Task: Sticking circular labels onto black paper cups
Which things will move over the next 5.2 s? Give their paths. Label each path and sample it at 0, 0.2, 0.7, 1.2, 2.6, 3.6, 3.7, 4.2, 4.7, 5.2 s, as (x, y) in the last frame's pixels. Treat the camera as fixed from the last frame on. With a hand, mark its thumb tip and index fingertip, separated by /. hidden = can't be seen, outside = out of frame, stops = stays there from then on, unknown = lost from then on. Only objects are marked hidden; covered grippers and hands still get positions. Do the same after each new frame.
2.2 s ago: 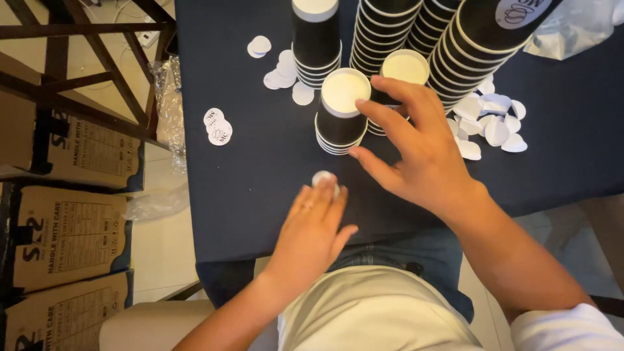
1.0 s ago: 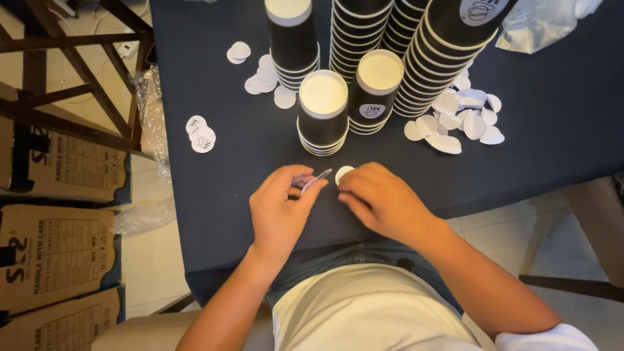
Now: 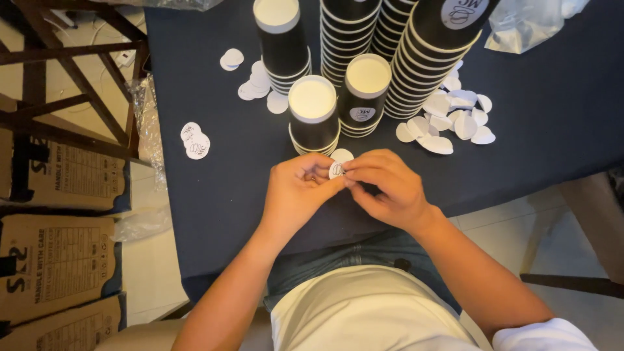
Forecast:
round white MC logo sticker: (336, 171) (342, 169) (349, 165) (350, 167) (347, 165) (348, 165) (347, 166) (348, 165) (357, 165) (384, 198)
left hand: (348, 179)/(340, 166) (349, 182)/(344, 164) (344, 178)/(353, 168) (345, 180)/(350, 174) (342, 177)/(346, 171) (343, 177)/(346, 171) (343, 176)/(347, 170) (344, 178)/(348, 170) (355, 180)/(356, 172) (380, 215)/(384, 213)
right hand: (346, 179)/(346, 176) (346, 177)/(349, 171) (352, 174)/(356, 167) (353, 178)/(353, 175) (352, 175)/(350, 172) (353, 175)/(349, 173) (352, 175)/(350, 172) (352, 175)/(350, 172) (361, 177)/(362, 173) (387, 214)/(394, 207)

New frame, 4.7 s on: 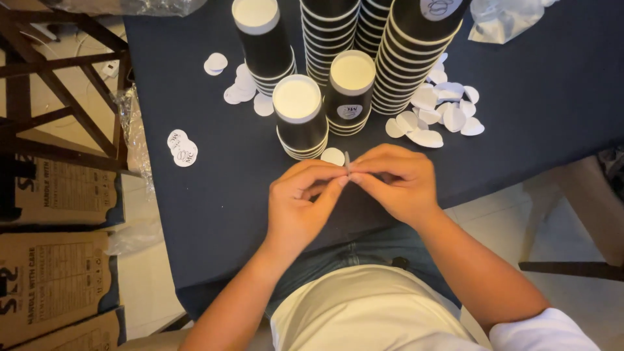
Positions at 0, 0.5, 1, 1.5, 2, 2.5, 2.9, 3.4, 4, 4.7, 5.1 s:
round white MC logo sticker: (347, 164) (375, 195) (375, 204) (378, 207) (384, 209) (383, 209) (382, 209) (382, 210) (372, 203) (368, 193) (368, 191)
left hand: (346, 179)/(347, 171) (371, 213)/(375, 210) (373, 223)/(379, 220) (375, 228)/(382, 226) (375, 232)/(381, 235) (376, 232)/(381, 230) (371, 229)/(376, 232) (368, 230)/(378, 233) (359, 222)/(365, 225) (360, 211)/(363, 210) (372, 226)/(351, 195)
right hand: (352, 176)/(353, 172) (379, 211)/(386, 204) (381, 222)/(386, 215) (383, 224)/(389, 218) (385, 227)/(393, 220) (388, 228)/(394, 223) (385, 228)/(391, 221) (385, 227)/(391, 222) (370, 227)/(381, 213) (375, 223)/(381, 195) (382, 196)/(383, 197)

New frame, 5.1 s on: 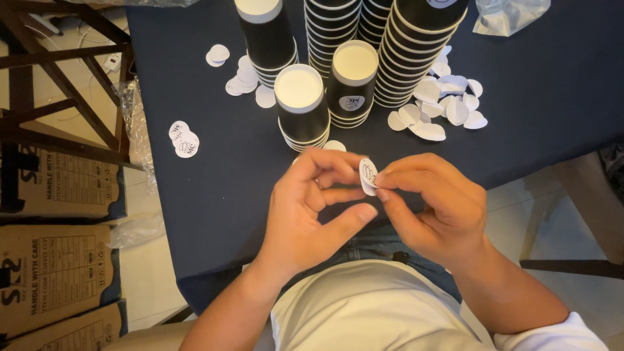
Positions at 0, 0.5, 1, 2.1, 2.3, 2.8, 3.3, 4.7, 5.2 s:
round white MC logo sticker: (369, 176) (374, 182) (374, 178) (374, 180) (375, 181) (374, 181) (375, 195) (376, 16) (438, 119)
black paper cup: (301, 101) (301, 101) (301, 101) (301, 101) (301, 101) (301, 101) (301, 101) (308, 71) (356, 180)
left hand: (371, 211)/(351, 180) (371, 190)/(365, 178) (374, 191)/(368, 178) (373, 191)/(371, 176) (371, 192)/(377, 184) (365, 186)/(374, 183) (366, 183)/(376, 175) (320, 130)/(249, 76) (375, 225)/(344, 141)
right hand: (382, 183)/(384, 183) (393, 182)/(390, 168) (386, 181)/(404, 145) (384, 185)/(418, 138) (385, 183)/(419, 138) (377, 187)/(411, 154) (380, 193)/(364, 169) (397, 15)/(394, 18) (450, 122)/(440, 116)

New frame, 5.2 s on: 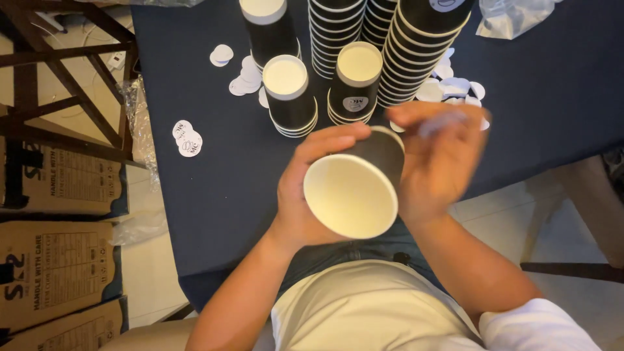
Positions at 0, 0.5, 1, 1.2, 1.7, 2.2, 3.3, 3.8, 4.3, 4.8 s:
round white MC logo sticker: (441, 123) (443, 173) (382, 175) (379, 170) (372, 167) (369, 168) (390, 170) (382, 178) (389, 162) hidden
black paper cup: (359, 182) (362, 144) (359, 154) (357, 153) (355, 153) (352, 154) (379, 153) (367, 156) (379, 132) (358, 51)
left hand: (377, 227)/(347, 143) (338, 159)/(347, 124) (354, 159)/(355, 136) (352, 157)/(357, 130) (349, 156)/(350, 125) (364, 170)/(349, 129) (388, 167)/(372, 122) (375, 179)/(346, 124) (368, 178)/(339, 121) (318, 133)/(256, 79)
right hand: (453, 126)/(443, 120) (453, 175)/(440, 171) (391, 173)/(388, 170) (388, 170)/(394, 161) (380, 164)/(387, 163) (377, 163)/(382, 165) (408, 156)/(395, 120) (402, 164)/(374, 124) (413, 162)/(402, 123) (354, 80)/outside

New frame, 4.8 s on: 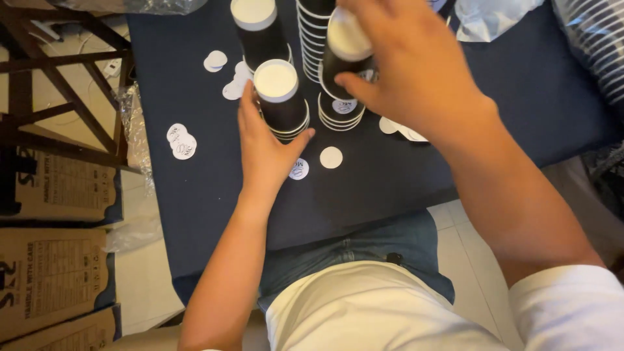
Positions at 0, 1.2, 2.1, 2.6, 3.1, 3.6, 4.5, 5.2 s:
round white MC logo sticker: (298, 169) (323, 151) (316, 142) (314, 144) (316, 146) (335, 142) (354, 169) (358, 172)
black paper cup: (347, 54) (346, 74) stops
left hand: (310, 133)/(249, 81) (321, 156)/(313, 143) (316, 147)/(316, 138) (312, 145)/(310, 144) (314, 145)/(317, 144) (337, 157)/(333, 141) (354, 181)/(352, 167) (357, 182)/(355, 169)
right hand: (343, 81)/(342, 4) (323, 157)/(324, 151) (397, 77)/(401, 86) unknown

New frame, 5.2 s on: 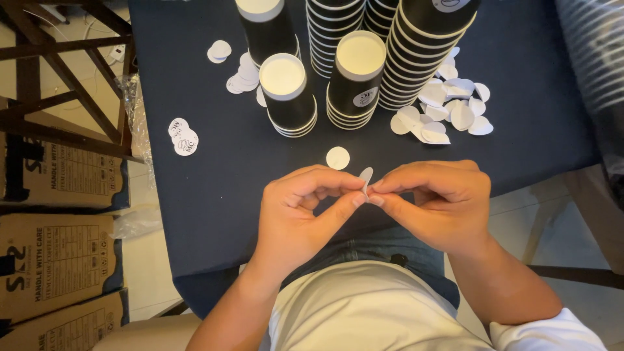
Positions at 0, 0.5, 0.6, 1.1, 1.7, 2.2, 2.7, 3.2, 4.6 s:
round white MC logo sticker: (366, 181) (368, 183) (368, 183) (368, 190) (368, 194) (367, 195) (365, 195) (367, 196) (350, 183)
left hand: (364, 196)/(363, 182) (364, 197)/(365, 184) (365, 197)/(365, 184) (366, 205)/(364, 189) (364, 209)/(362, 192) (364, 211)/(361, 194) (362, 210)/(359, 194) (363, 212)/(361, 196) (348, 197)/(344, 187)
right hand: (370, 192)/(375, 187) (370, 198)/(376, 190) (370, 199)/(376, 191) (371, 205)/(379, 194) (372, 209)/(382, 196) (371, 213)/(381, 199) (368, 212)/(379, 200) (369, 214)/(381, 201) (351, 210)/(374, 179)

